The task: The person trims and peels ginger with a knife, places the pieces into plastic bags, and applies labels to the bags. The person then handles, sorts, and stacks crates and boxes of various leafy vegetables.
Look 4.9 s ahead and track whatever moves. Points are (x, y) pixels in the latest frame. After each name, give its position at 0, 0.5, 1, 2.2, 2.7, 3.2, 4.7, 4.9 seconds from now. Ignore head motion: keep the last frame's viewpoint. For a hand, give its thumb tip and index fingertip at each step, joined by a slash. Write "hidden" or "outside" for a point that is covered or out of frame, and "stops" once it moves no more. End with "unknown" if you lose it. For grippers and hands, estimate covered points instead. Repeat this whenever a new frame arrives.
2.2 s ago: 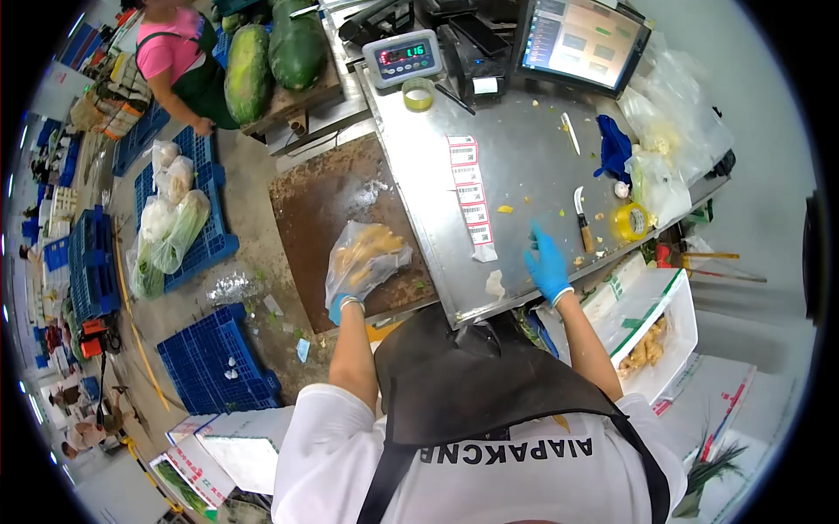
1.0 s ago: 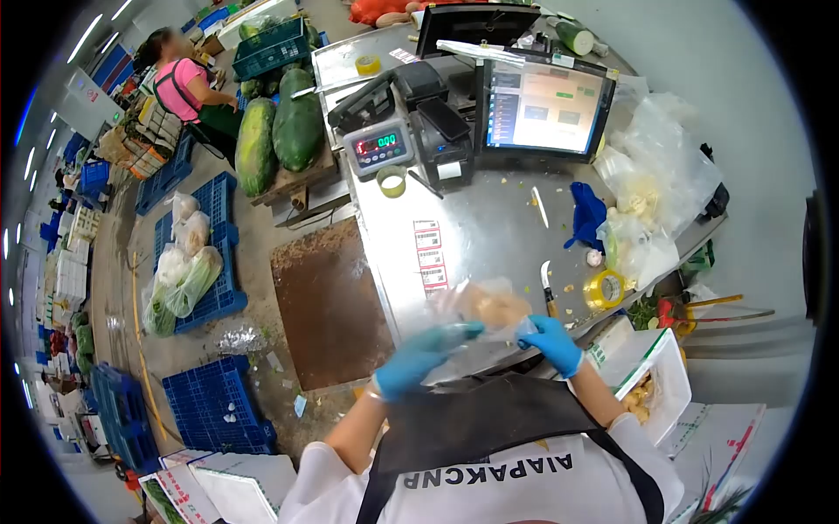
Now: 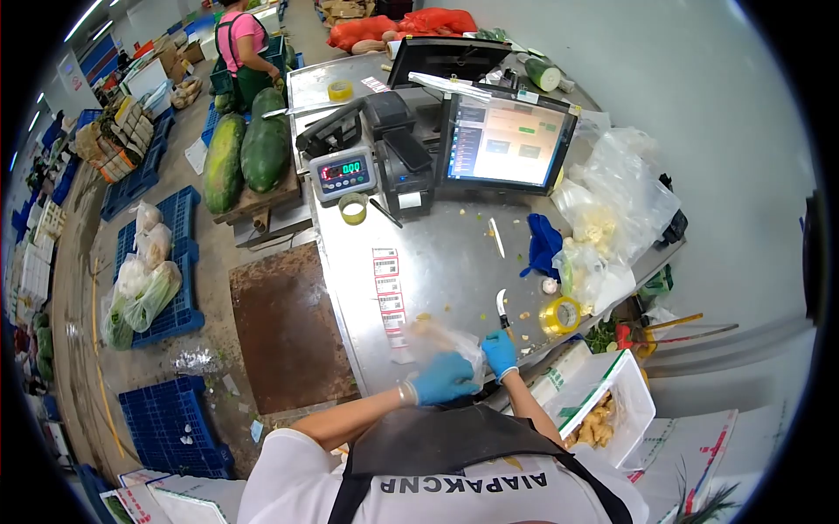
clear plastic bag of ginger: (443, 345) (448, 338) (444, 335) (464, 335) (452, 339) (460, 342) hidden hidden
red and white barcode label: (397, 338) (397, 338) (397, 338) (400, 346) (478, 322) (470, 331) hidden hidden
left hand: (476, 384)/(466, 379) (475, 356)/(479, 334) (493, 387)/(483, 378) (399, 356)/(399, 352) (378, 355)/(366, 340) (445, 343)/(436, 323) (182, 352)/(187, 352) (290, 383)/(292, 378)
right hand: (485, 340)/(489, 338) (491, 350)/(480, 342) (492, 330)/(492, 331) (402, 347)/(405, 347) (480, 341)/(478, 331) (471, 337)/(476, 309) (332, 479)/(338, 468) (371, 482)/(375, 474)

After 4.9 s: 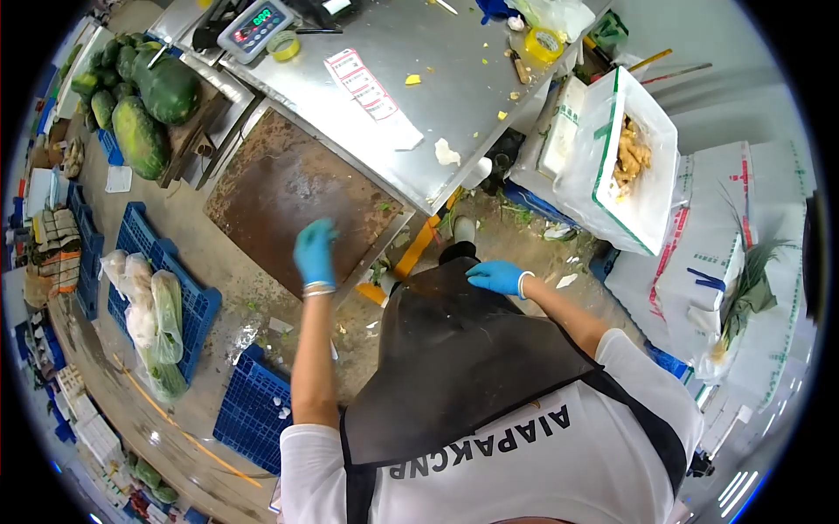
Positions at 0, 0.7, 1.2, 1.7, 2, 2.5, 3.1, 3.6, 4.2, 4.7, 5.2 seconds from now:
clear plastic bag: hidden hidden (542, 253) (526, 194) (529, 185) (574, 185) (493, 83) stops
curved knife with wooden handle: (514, 59) (514, 59) (514, 59) (514, 59) (514, 59) (514, 59) (514, 59) (514, 59) (528, 50) (655, 122) (672, 145)
large branched ginger root: (631, 155) (631, 155) (631, 155) (631, 155) (631, 155) (631, 155) (632, 147) (652, 150) (571, 130) (622, 125) (642, 136)
left hand: (324, 226)/(323, 220) (469, 155)/(468, 142) (475, 154)/(473, 139) (538, 194)/(536, 193) (522, 168)/(514, 170) (600, 148)/(607, 120) (492, 91)/(460, 49) (657, 160)/(654, 139) (595, 148)/(571, 130) (631, 141)/(633, 114) (658, 150)/(648, 135)
right hand: (473, 281)/(470, 274) (490, 160)/(487, 159) (542, 228)/(541, 227) (570, 209)/(560, 210) (595, 173)/(580, 173) (653, 141)/(644, 138) (644, 148)/(641, 157) (677, 147)/(668, 133) (523, 49)/(524, 50) (651, 132)/(649, 129) (666, 151)/(666, 148)

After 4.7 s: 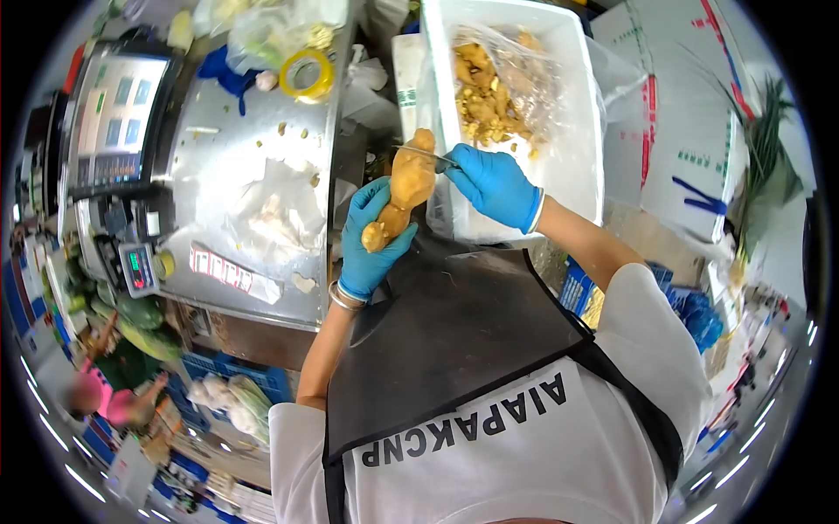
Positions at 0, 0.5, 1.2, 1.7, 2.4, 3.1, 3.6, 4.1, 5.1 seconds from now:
clear plastic bag: (282, 216) (282, 216) (282, 216) (282, 216) (282, 216) (282, 216) (281, 226) (270, 196) (301, 185)
curved knife with wooden handle: (442, 161) (514, 138) (537, 128) (487, 163) (529, 149) (487, 167) (358, 242) (424, 203) (558, 133)
large branched ginger root: (404, 190) (454, 160) (453, 174) (453, 197) (460, 204) (439, 182) (315, 255) (254, 182) (254, 182)
left hand: (413, 229)/(393, 185) (475, 199)/(460, 162) (471, 207)/(448, 167) (482, 217)/(462, 184) (487, 235)/(471, 209) (335, 201)/(319, 190) (261, 282)/(262, 272) (276, 275)/(261, 271) (531, 168)/(518, 130)
right hand: (449, 176)/(447, 166) (523, 141)/(522, 135) (535, 133)/(533, 125) (508, 170)/(501, 157) (533, 144)/(531, 141) (491, 174)/(465, 172) (312, 233)/(321, 251) (420, 130)/(418, 126) (547, 137)/(540, 117)

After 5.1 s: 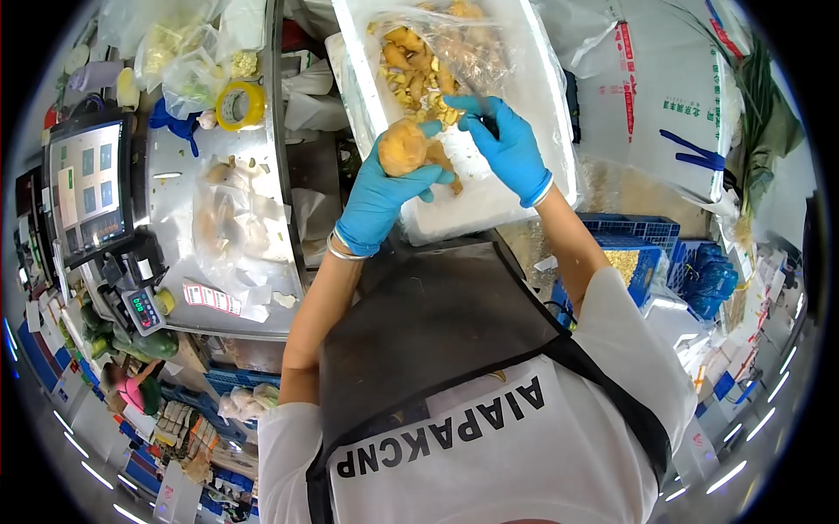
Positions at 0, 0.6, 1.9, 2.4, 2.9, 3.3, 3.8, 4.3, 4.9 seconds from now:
curved knife with wooden handle: (482, 114) (471, 128) (449, 162) (434, 191) (450, 158) (429, 176) (440, 146) (482, 136) (465, 150)
small ginger chunk: (404, 148) (412, 186) (414, 187) (413, 187) (405, 186) (431, 216) (380, 221) (434, 195) (412, 188)
long knobbed ginger piece: (446, 168) (446, 168) (446, 168) (446, 168) (446, 168) (446, 168) (449, 172) (438, 106) (393, 126)
left hand: (440, 170)/(426, 125) (441, 214)/(443, 197) (438, 214)/(410, 164) (431, 212)/(407, 173) (425, 203)/(403, 172) (446, 230)/(434, 205) (374, 191)/(396, 198) (427, 151)/(447, 147) (403, 154)/(410, 125)
right hand: (465, 124)/(452, 103) (473, 142)/(471, 136) (458, 169)/(450, 157) (445, 182)/(434, 166) (436, 174)/(426, 169) (449, 176)/(444, 166) (432, 159)/(448, 151) (472, 115)/(450, 96) (431, 161)/(430, 136)

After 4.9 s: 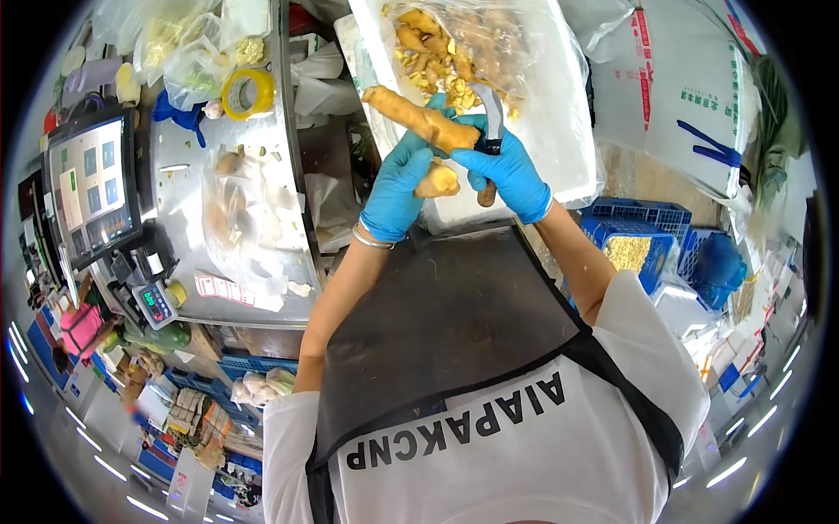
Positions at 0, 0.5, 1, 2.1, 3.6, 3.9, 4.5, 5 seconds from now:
curved knife with wooden handle: (492, 141) (473, 167) (483, 127) (475, 117) (525, 103) (514, 118) (490, 107) (459, 99)
small ginger chunk: (437, 181) (409, 184) (300, 156) (470, 175) hidden (408, 170) (436, 209) (385, 273)
long knobbed ginger piece: (422, 119) (414, 151) (291, 136) (218, 132) stops
long slender ginger piece: (437, 150) (437, 150) (437, 150) (464, 131) (474, 152) (419, 127) (421, 179) (365, 233)
left hand: (429, 146)/(433, 113) (410, 145)/(418, 119) (273, 130)/(286, 130) (466, 148)/(448, 137) (488, 161)/(487, 139) (399, 138)/(406, 101) (442, 193)/(435, 159) (376, 251)/(382, 211)
right hand: (458, 153)/(454, 126) (448, 180)/(440, 163) (465, 141)/(466, 133) (471, 126)/(470, 116) (525, 107)/(519, 91) (494, 123)/(475, 107) (464, 114)/(458, 102) (450, 107)/(452, 96)

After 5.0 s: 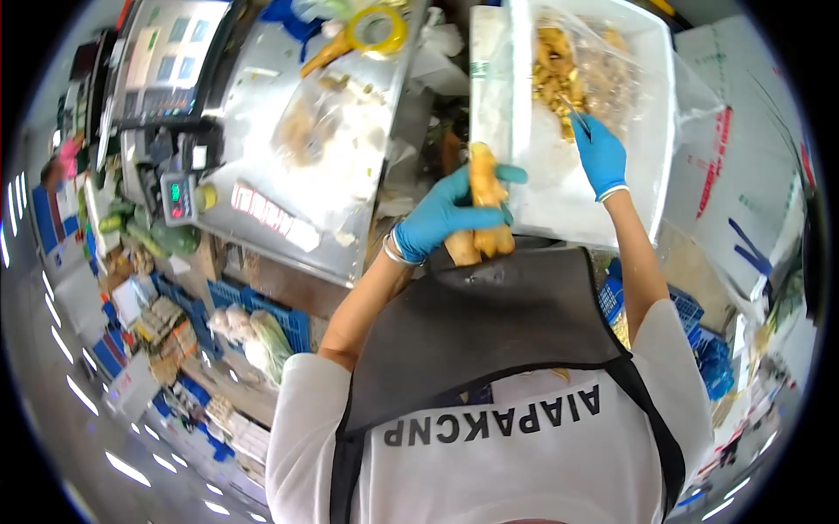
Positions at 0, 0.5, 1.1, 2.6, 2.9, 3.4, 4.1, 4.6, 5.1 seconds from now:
clear plastic bag: (321, 131) (302, 127) (305, 121) (305, 121) (305, 121) (305, 121) (268, 183) (293, 202) (281, 227)
curved knife with wooden handle: (579, 122) (334, 131) hidden (708, 180) (659, 139) (488, 173) (384, 200) (331, 217) hidden
small ginger chunk: (494, 238) (293, 139) (265, 130) (265, 130) (265, 130) (265, 130) hidden hidden hidden
long slender ginger piece: (480, 196) (362, 167) (293, 156) (293, 156) (293, 156) (293, 156) hidden hidden hidden
large elongated ginger root: hidden hidden hidden (638, 84) (577, 105) (411, 153) (325, 187) (299, 218) (261, 258)
white foam box with plastic liner: (590, 118) (590, 118) (583, 112) (608, 101) (580, 101) stops
left hand: (493, 215)/(505, 183) (300, 151)/(293, 144) (553, 108)/(560, 99) (637, 85)/(643, 75) (560, 74)/(571, 71) (299, 161)/(237, 185) (248, 241)/(246, 230) (263, 262)/(271, 243) (247, 280)/(247, 259)
right hand: (571, 125)/(574, 117) (328, 145)/(336, 138) (649, 69)/(652, 50) (718, 159)/(707, 147) (661, 122)/(633, 119) (452, 154)/(463, 172) (347, 177)/(365, 195) (297, 209)/(314, 214) (310, 158)/(311, 125)

